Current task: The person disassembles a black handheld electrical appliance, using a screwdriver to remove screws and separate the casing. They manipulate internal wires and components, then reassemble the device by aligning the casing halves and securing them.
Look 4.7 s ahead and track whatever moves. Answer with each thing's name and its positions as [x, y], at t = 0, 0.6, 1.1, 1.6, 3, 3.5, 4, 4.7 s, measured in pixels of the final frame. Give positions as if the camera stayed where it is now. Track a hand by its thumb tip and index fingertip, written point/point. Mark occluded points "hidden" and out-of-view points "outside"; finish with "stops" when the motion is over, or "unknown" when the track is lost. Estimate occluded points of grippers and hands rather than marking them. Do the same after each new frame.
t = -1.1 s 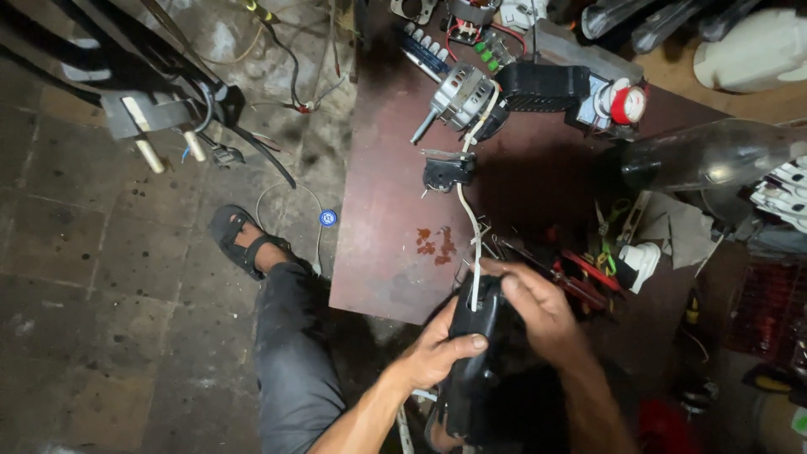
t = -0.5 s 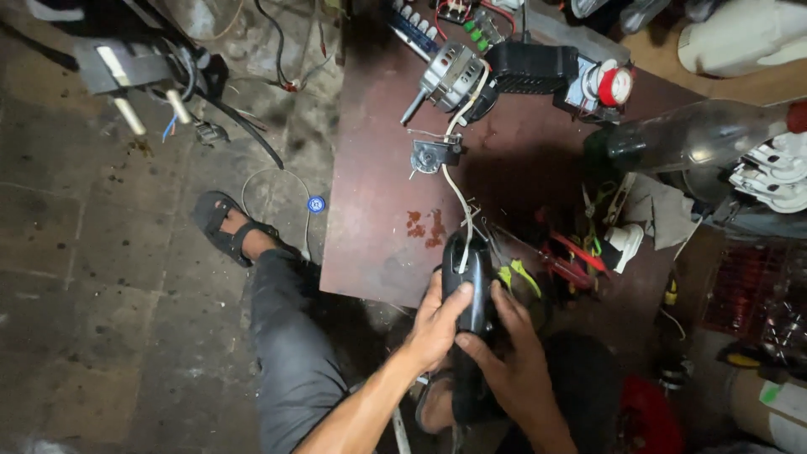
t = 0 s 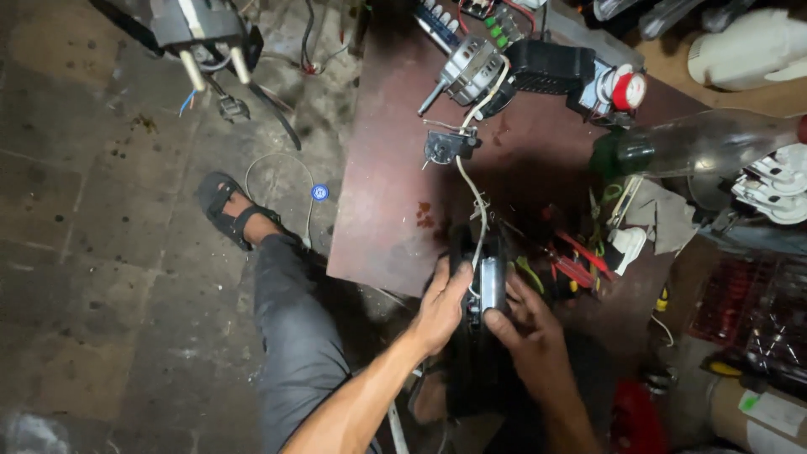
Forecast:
black plastic appliance casing: [480, 309] [479, 313] [480, 306] [480, 304] [476, 309] [477, 311] [475, 311] [459, 318]
left hand: [465, 263]/[471, 256] [461, 264]/[464, 253] [452, 269]/[450, 251] [493, 304]/[474, 254] [499, 303]/[469, 266] [497, 307]/[469, 262] [498, 307]/[475, 264] [467, 307]/[459, 281]
right hand: [489, 317]/[508, 274] [490, 316]/[504, 267] [493, 323]/[513, 273] [515, 296]/[542, 255] [488, 270]/[487, 254] [481, 258]/[494, 242] [479, 260]/[499, 268] [492, 183]/[496, 177]

